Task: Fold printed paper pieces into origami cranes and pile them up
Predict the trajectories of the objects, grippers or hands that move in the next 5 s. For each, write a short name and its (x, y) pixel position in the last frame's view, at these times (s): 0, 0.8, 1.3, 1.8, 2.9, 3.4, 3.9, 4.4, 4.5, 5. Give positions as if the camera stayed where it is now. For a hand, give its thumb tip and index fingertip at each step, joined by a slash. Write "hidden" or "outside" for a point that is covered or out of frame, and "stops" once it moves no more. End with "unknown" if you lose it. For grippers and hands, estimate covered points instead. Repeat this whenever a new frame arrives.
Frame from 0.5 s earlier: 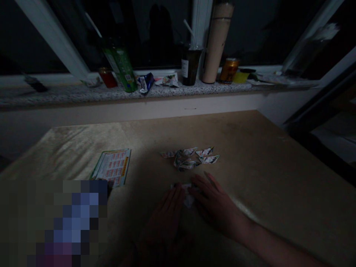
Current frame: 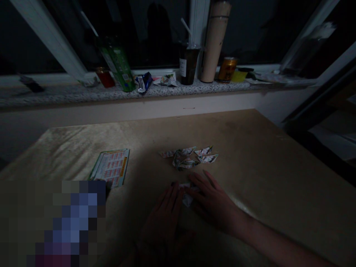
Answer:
left hand: (192, 231)/(184, 191) (192, 230)/(184, 191) (191, 230)/(184, 191) (179, 198)/(179, 182) (181, 196)/(179, 187) (183, 193)/(181, 182) (183, 194)/(185, 194) (185, 195)/(185, 197) (185, 195)/(183, 198) (181, 190)/(184, 194)
right hand: (195, 204)/(184, 189) (200, 200)/(193, 188) (204, 197)/(197, 187) (199, 193)/(194, 190) (191, 194)/(192, 186) (189, 194)/(196, 198) (186, 196)/(185, 188) (190, 192)/(194, 195) (190, 192)/(193, 195) (197, 183)/(197, 194)

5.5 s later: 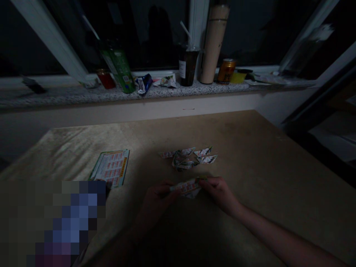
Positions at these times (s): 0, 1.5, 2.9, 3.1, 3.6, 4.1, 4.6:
folded printed paper piece: (188, 188) (185, 194) (186, 197) (185, 197) (185, 196) (187, 194) (187, 193)
left hand: (179, 189)/(182, 193) (183, 191)/(186, 192) (185, 197)/(185, 203) (185, 199)/(185, 206) (187, 198)/(186, 205) (183, 194)/(186, 190) (183, 193)/(186, 195)
right hand: (200, 181)/(198, 195) (201, 190)/(192, 179) (196, 194)/(203, 207) (193, 199)/(202, 208) (191, 202)/(205, 212) (195, 196)/(204, 206) (194, 191)/(205, 204)

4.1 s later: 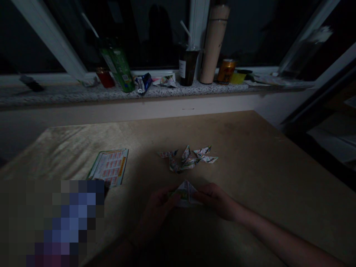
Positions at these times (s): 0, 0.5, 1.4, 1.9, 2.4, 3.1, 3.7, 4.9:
folded printed paper piece: (186, 194) (185, 193) (187, 190) (190, 192) (191, 198) (190, 200) (191, 201) (192, 202)
left hand: (181, 194)/(184, 190) (181, 193)/(185, 195) (181, 192)/(186, 195) (182, 194)/(184, 200) (170, 193)/(180, 202) unknown
right hand: (193, 195)/(202, 206) (193, 191)/(203, 204) (190, 200)/(196, 203) (187, 193)/(189, 196) (187, 199)/(190, 202) (187, 200)/(189, 204) (186, 203)/(189, 206) (187, 204)/(191, 208)

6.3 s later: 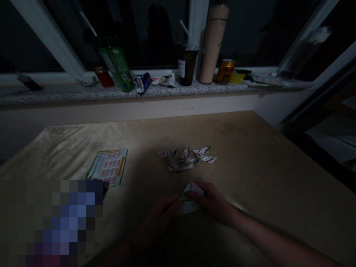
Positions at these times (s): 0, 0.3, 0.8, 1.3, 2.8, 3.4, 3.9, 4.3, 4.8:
folded printed paper piece: (190, 199) (191, 197) (190, 196) (190, 197) (181, 189) stops
left hand: (178, 202)/(182, 198) (180, 203)/(183, 200) (179, 202)/(176, 211) (175, 200)/(179, 197) (170, 186)/(173, 178) (174, 196)/(180, 195) (179, 201)/(185, 193) (177, 197)/(183, 189) (180, 193)/(185, 194)
right hand: (187, 195)/(188, 200) (188, 193)/(188, 198) (188, 192)/(186, 196) (188, 193)/(186, 197) (190, 204)/(189, 190) (192, 201)/(190, 190) (192, 195)/(191, 193) (192, 193)/(193, 194) (192, 193)/(193, 181)

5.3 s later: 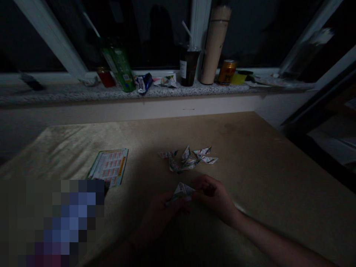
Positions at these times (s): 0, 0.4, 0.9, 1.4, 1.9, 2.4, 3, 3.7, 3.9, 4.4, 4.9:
folded printed paper piece: (182, 193) (184, 194) (186, 193) (189, 193) (192, 193) (193, 194) (198, 198) (194, 193) (194, 194) (184, 196) (184, 192)
left hand: (184, 197)/(188, 208) (185, 199)/(188, 213) (185, 201)/(186, 215) (185, 199)/(187, 211) (182, 197)/(184, 214) (183, 200)/(184, 215) (186, 205)/(185, 222) (183, 201)/(179, 219) (187, 205)/(184, 220) (184, 203)/(181, 216) (180, 194)/(183, 215)
right hand: (190, 196)/(193, 188) (188, 199)/(191, 203) (188, 200)/(189, 202) (189, 200)/(191, 206) (190, 201)/(197, 212) (189, 202)/(192, 212) (188, 202)/(191, 216) (191, 198)/(194, 211) (190, 199)/(190, 212) (191, 199)/(195, 214) (193, 191)/(200, 211)

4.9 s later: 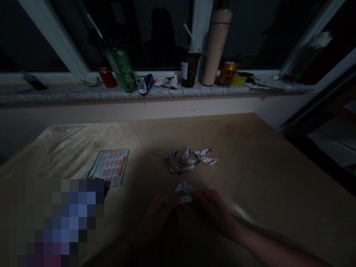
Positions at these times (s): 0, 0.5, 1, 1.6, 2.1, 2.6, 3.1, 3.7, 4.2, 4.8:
folded printed paper piece: (184, 192) (185, 188) (184, 187) (190, 191) (188, 188) (184, 185) (180, 197) (179, 200) (182, 192) (178, 189)
left hand: (180, 194)/(183, 215) (176, 191)/(181, 213) (174, 189)/(179, 215) (182, 197)/(183, 215) (179, 192)/(180, 211) (174, 187)/(178, 206) (171, 187)/(179, 191) (176, 195)/(175, 177) (174, 191)/(184, 193) (184, 200)/(185, 198)
right hand: (193, 192)/(200, 211) (198, 186)/(205, 206) (199, 182)/(203, 201) (189, 196)/(194, 208) (191, 190)/(196, 201) (194, 186)/(195, 199) (200, 208)/(194, 206) (198, 209)/(191, 206) (204, 205)/(194, 198) (198, 204)/(189, 199)

